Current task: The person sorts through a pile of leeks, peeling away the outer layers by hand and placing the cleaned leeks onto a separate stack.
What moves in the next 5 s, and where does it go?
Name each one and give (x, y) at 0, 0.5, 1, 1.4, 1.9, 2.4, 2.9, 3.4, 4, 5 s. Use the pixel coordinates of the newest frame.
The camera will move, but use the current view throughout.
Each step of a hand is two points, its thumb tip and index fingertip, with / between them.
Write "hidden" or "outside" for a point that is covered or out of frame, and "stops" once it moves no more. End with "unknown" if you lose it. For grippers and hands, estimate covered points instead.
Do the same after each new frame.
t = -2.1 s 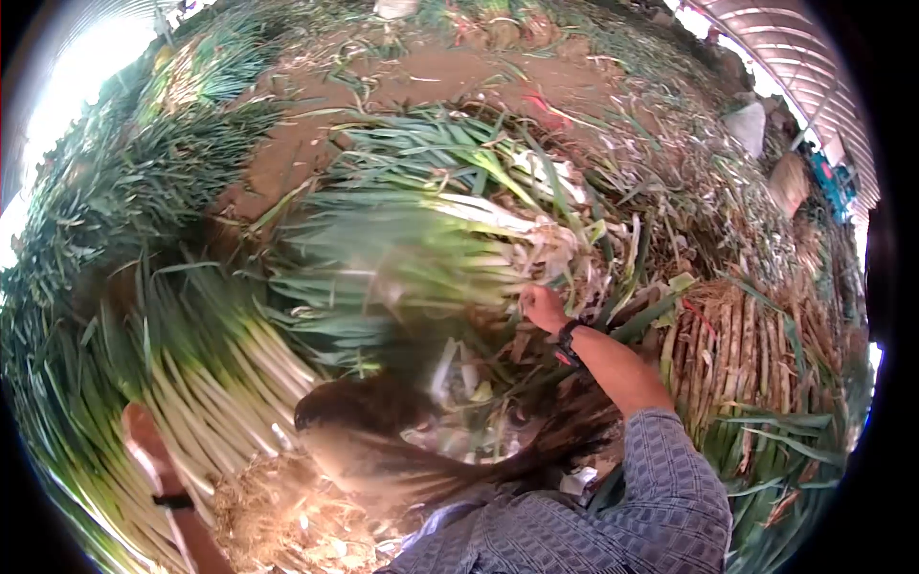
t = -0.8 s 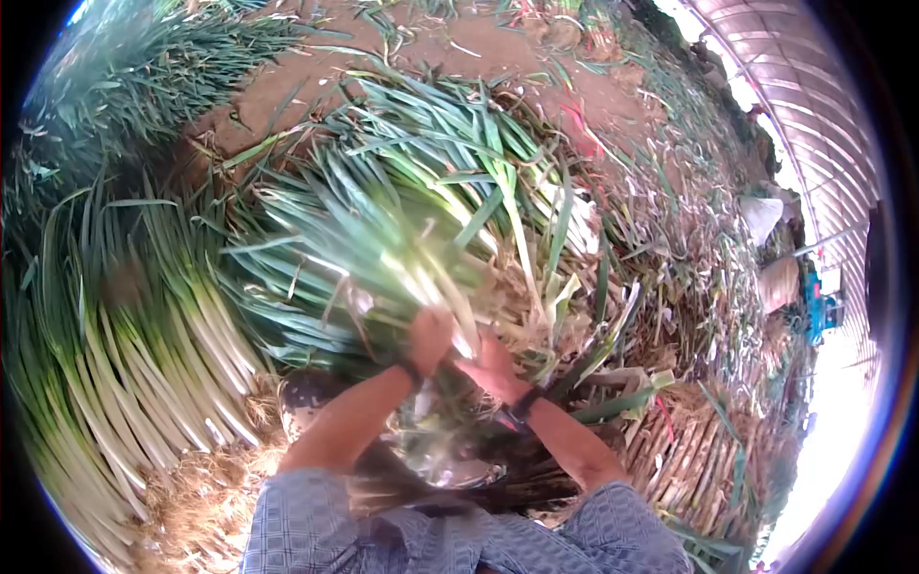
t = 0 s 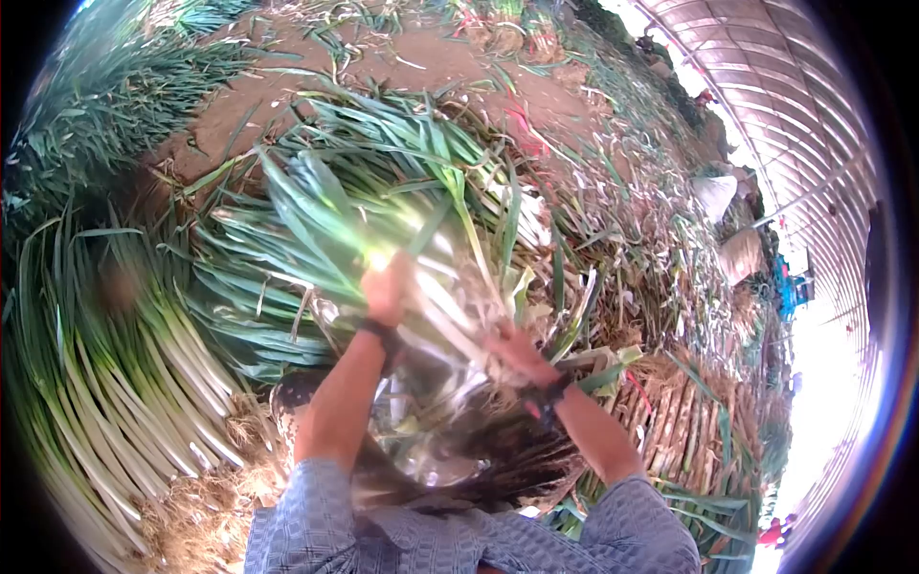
bunch of leeks: (385, 265) (378, 271) (363, 264) (344, 285) (344, 302) (336, 354) (384, 351) (392, 360) (394, 363) (336, 334)
left hand: (401, 268)/(401, 258) (403, 257)/(404, 251) (362, 240)/(366, 248) (329, 248)/(335, 254) (356, 296)/(358, 298) (330, 352)/(367, 348) (421, 414)/(422, 408) (426, 410)/(427, 403) (420, 405)/(432, 407) (372, 365)/(378, 373)
right hand: (480, 333)/(485, 335) (436, 342)/(436, 325) (519, 371)/(516, 346) (446, 460)/(428, 457) (570, 378)/(575, 353) (407, 463)/(394, 449) (402, 343)/(405, 328) (619, 292)/(625, 287) (566, 272)/(565, 269) (454, 299)/(461, 288)

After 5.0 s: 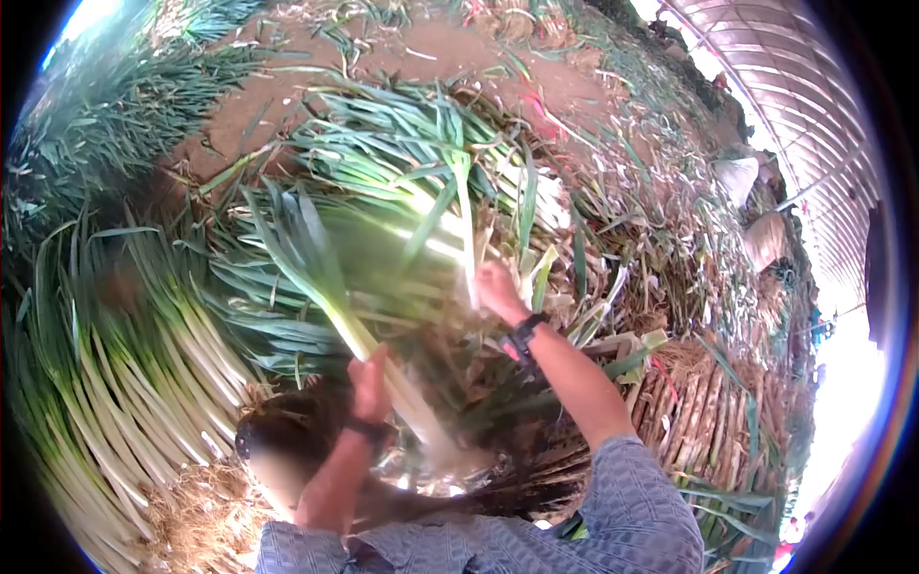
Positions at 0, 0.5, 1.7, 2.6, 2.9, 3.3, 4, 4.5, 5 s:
bunch of leeks: (345, 319) (347, 317) (336, 336) (342, 325) (347, 339) (348, 339) (343, 328) (338, 336) (343, 336)
thin pale leek: (465, 208) (473, 179) (332, 295) (341, 289) (346, 309) (349, 315) hidden hidden hidden
long white-stemmed leek: hidden hidden hidden (409, 231) (431, 271) (398, 279) (422, 306) (439, 325) (424, 296)
slender leek: hidden hidden hidden (391, 249) (395, 275) hidden hidden (369, 326) (369, 326)
withered leek skin: hidden hidden hidden hidden hidden hidden (478, 375) (538, 325) hidden
left hand: (382, 350)/(389, 359) (393, 352)/(398, 362) (364, 344)/(367, 347) (382, 350)/(383, 354) (380, 348)/(384, 354) (378, 346)/(384, 349) (367, 337)/(381, 337) (368, 348)/(371, 349) (371, 351)/(374, 355)
right hand: (468, 282)/(475, 271) (489, 255)/(481, 252) (682, 277)/(691, 266) (443, 274)/(445, 278) (458, 311)/(460, 322) (469, 346)/(463, 341) (445, 439)/(441, 439) (606, 314)/(611, 300) (446, 326)/(444, 311)

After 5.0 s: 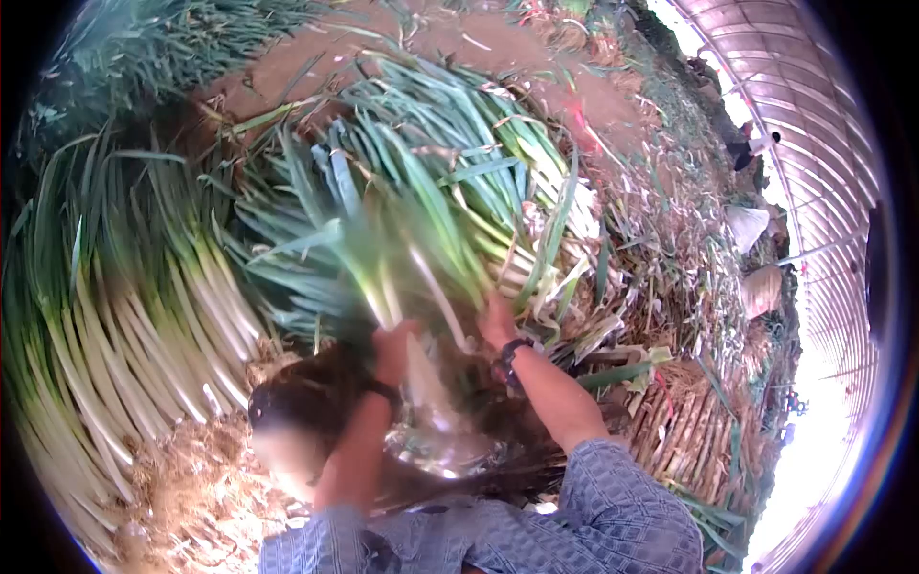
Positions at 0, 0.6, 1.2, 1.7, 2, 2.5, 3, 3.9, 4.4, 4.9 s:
bunch of leeks: (381, 301) (380, 298) (386, 307) (366, 304) (373, 296) (385, 327) (390, 322) (394, 334) (397, 341) (402, 336)
long white-stemmed leek: (467, 276) (428, 282) (411, 306) (375, 313) (384, 305) hidden hidden hidden hidden hidden
yellowed leek leaf: hidden hidden hidden hidden hidden hidden hidden hidden (339, 197) (367, 230)
left hand: (408, 321)/(409, 326) (413, 323)/(412, 323) (412, 311)/(414, 312) (386, 294)/(390, 309) (399, 301)/(399, 306) (421, 366)/(417, 363) (416, 344)/(433, 340) (431, 375)/(429, 368) (432, 387)/(434, 385) (437, 390)/(441, 379)
right hand: (482, 308)/(483, 294) (434, 326)/(444, 310) (467, 388)/(471, 384) (467, 469)/(478, 479) (639, 379)/(643, 369) (404, 312)/(403, 316) (482, 477)/(469, 468) (414, 342)/(424, 334) (416, 335)/(414, 335) (395, 304)/(404, 290)

